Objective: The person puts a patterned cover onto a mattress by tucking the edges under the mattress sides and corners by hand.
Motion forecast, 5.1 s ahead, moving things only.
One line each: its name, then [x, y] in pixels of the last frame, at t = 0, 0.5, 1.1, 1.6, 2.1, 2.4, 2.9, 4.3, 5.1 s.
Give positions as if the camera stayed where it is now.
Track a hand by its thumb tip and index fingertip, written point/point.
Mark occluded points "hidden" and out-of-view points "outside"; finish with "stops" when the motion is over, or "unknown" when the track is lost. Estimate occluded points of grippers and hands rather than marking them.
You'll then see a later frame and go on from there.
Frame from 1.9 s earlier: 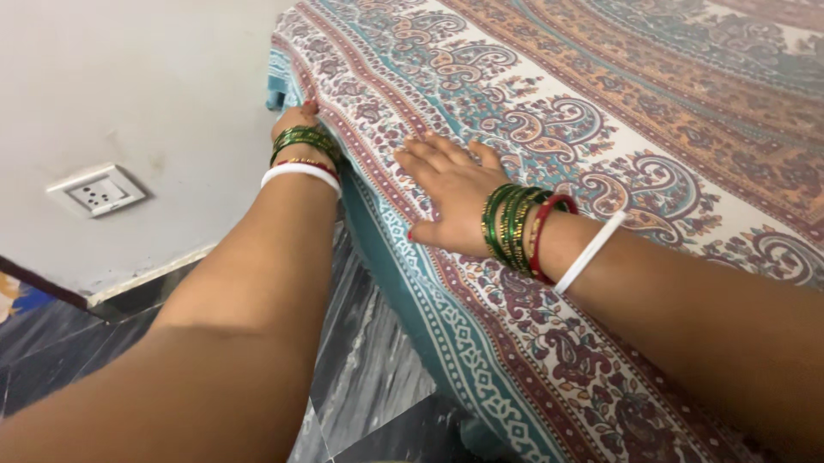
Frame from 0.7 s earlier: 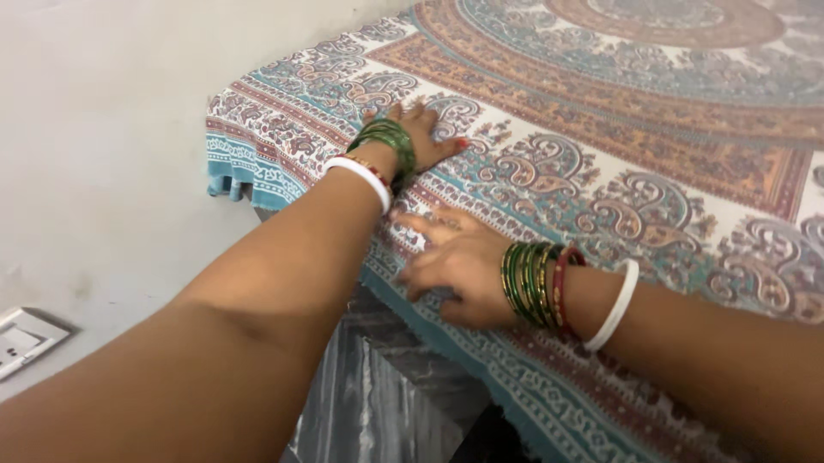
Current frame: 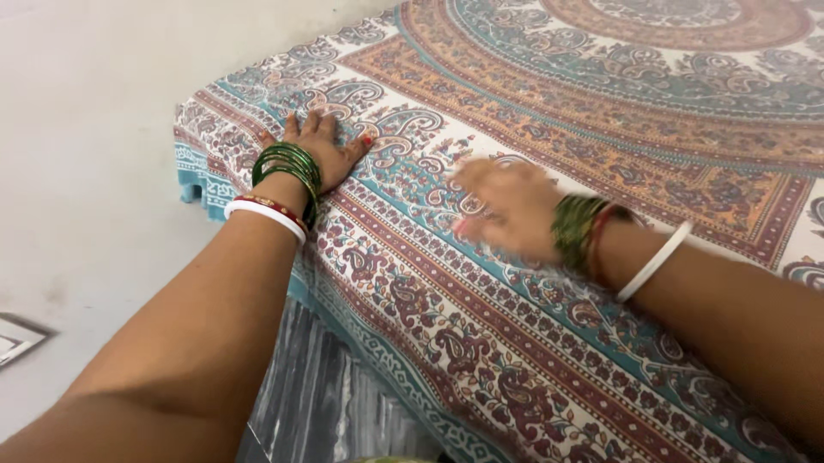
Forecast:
patterned paisley bed cover: [554, 148] [568, 166] [544, 166] [575, 163] [595, 154] [582, 146] [584, 158] [716, 217] [721, 152]
left hand: [370, 137]/[329, 110] [535, 97]/[499, 65] [350, 91]/[316, 80] [309, 105]/[250, 95] [571, 83]/[539, 44] [589, 121]/[575, 85] [598, 133]/[588, 96] outside outside
right hand: [460, 222]/[459, 174] [406, 289]/[396, 219] [403, 285]/[397, 222] [415, 254]/[414, 197] [399, 251]/[399, 205] [437, 243]/[440, 197] [701, 166]/[760, 152] outside outside

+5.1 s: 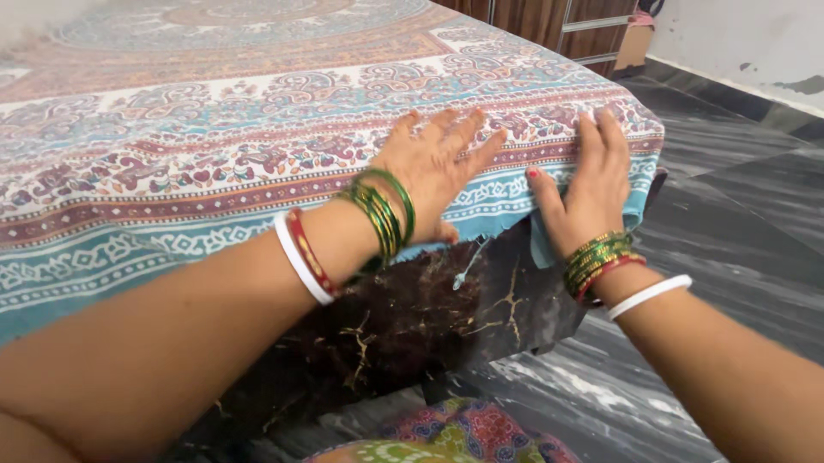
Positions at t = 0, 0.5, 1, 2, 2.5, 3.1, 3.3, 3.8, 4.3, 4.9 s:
patterned paisley bed cover: [296, 116] [305, 117] [311, 120] [302, 121] [303, 118] [316, 97] [313, 99] [316, 99] [313, 99] [302, 72]
left hand: [454, 245]/[499, 133] [497, 133]/[476, 137] [538, 230]/[538, 168] [522, 199]/[548, 171] [519, 193]/[500, 184] [520, 147]/[521, 132] [519, 140]/[518, 134] [532, 162]/[505, 171] [463, 166]/[521, 155] [452, 132]/[518, 91]
right hand: [534, 173]/[582, 120] [620, 182]/[634, 179] [730, 165]/[735, 168] [608, 180]/[619, 187] [594, 199]/[610, 195] [547, 211]/[587, 172] [572, 180]/[588, 171] [591, 176]/[601, 203] [651, 171]/[637, 188] [630, 194]/[591, 203]

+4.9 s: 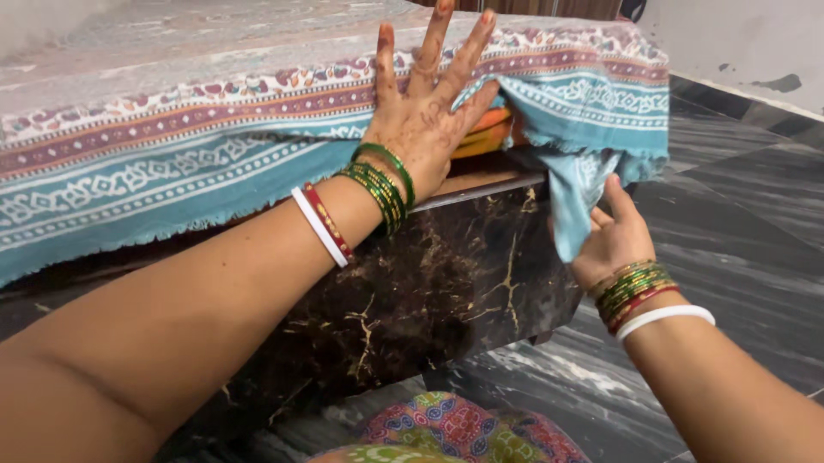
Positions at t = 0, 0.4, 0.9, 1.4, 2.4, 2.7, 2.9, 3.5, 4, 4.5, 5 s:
patterned paisley bed cover: [296, 77] [285, 62] [280, 118] [303, 118] [304, 120] [293, 118] [287, 123] [297, 125] [324, 120] [300, 93] [318, 97]
left hand: [438, 126]/[497, 84] [456, 113]/[518, 39] [467, 183]/[512, 132] [533, 133]/[554, 109] [504, 147]/[504, 146] [547, 112]/[540, 105] [570, 164]/[568, 155] [505, 200]/[519, 192] [597, 178]/[631, 127] [655, 42]/[662, 45] [695, 142]/[693, 132]
right hand: [614, 181]/[578, 194] [548, 161]/[558, 146] [503, 178]/[498, 184] [524, 213]/[535, 218] [640, 195]/[617, 231] [550, 169]/[544, 162] [573, 125]/[565, 127] [683, 108]/[619, 83] [635, 158]/[607, 140] [587, 168]/[648, 122] [564, 161]/[583, 127]

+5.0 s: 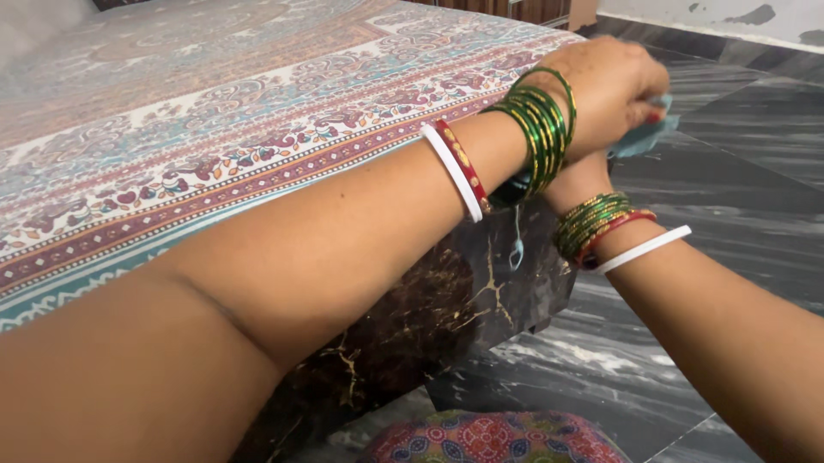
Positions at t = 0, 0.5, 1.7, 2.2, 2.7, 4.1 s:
patterned paisley bed cover: [257, 96] [270, 108] [283, 128] [278, 126] [272, 132] [254, 133]
left hand: [656, 108]/[654, 97] [601, 164]/[602, 157] [579, 165]/[581, 158] [580, 167]/[581, 160] [584, 174]/[573, 128] [582, 202]/[580, 115]
right hand: [528, 138]/[544, 101] [494, 213]/[494, 174] [596, 132]/[591, 112] [600, 133]/[595, 120] [574, 142]/[575, 121] [570, 160]/[580, 125]

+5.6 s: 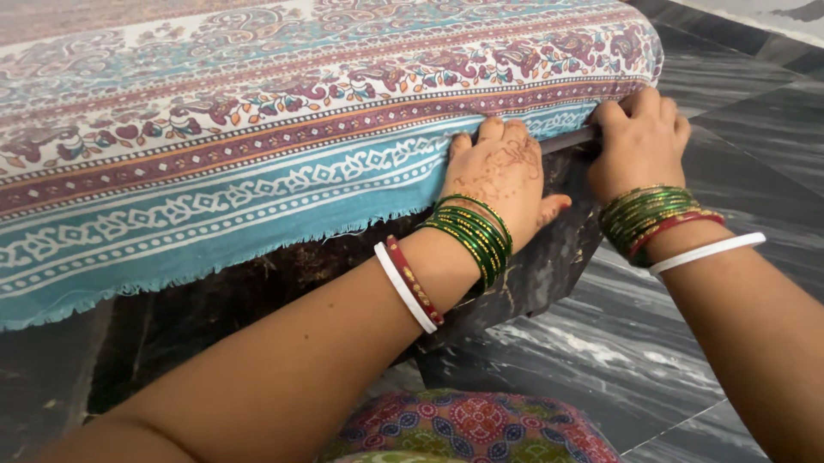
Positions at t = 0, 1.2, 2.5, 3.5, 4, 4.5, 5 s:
patterned paisley bed cover: [303, 96] [286, 96] [326, 97] [319, 130] [103, 223] [25, 317] [8, 332]
left hand: [565, 205]/[526, 147] [384, 205]/[381, 145] [316, 149]/[304, 100] [298, 146]/[289, 129] [196, 343]/[160, 223] [130, 448]/outside outside/[152, 448]
right hand: [599, 150]/[598, 128] [427, 151]/[424, 117] [358, 241]/[312, 188] [309, 228]/[292, 158] [260, 280]/[271, 196] outside/[269, 399] [332, 442]/[308, 401]

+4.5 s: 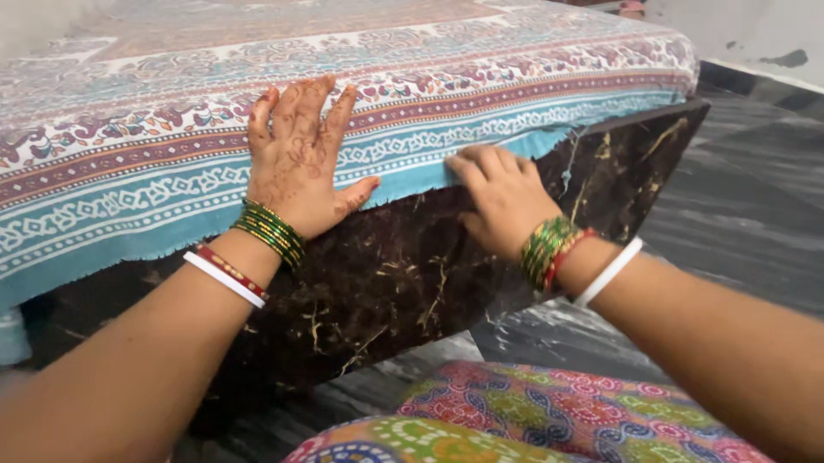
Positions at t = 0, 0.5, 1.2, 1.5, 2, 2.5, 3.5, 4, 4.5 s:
patterned paisley bed cover: [354, 84] [337, 98] [322, 101] [323, 112] [330, 116] [327, 117] [318, 102] [324, 108] [325, 110]
left hand: [376, 183]/[349, 86] [379, 223]/[388, 182] [411, 222]/[399, 188] [420, 219]/[401, 183] [476, 224]/[459, 174] [490, 207]/[470, 147] [495, 176]/[481, 120] [525, 207]/[508, 127] [522, 201]/[513, 122]
right hand: [467, 221]/[451, 155] [479, 196]/[470, 162] [493, 190]/[480, 162] [502, 189]/[495, 163] [540, 172]/[531, 156] [550, 165]/[530, 153] [531, 170]/[518, 153] [563, 141]/[547, 133] [585, 181]/[617, 170]

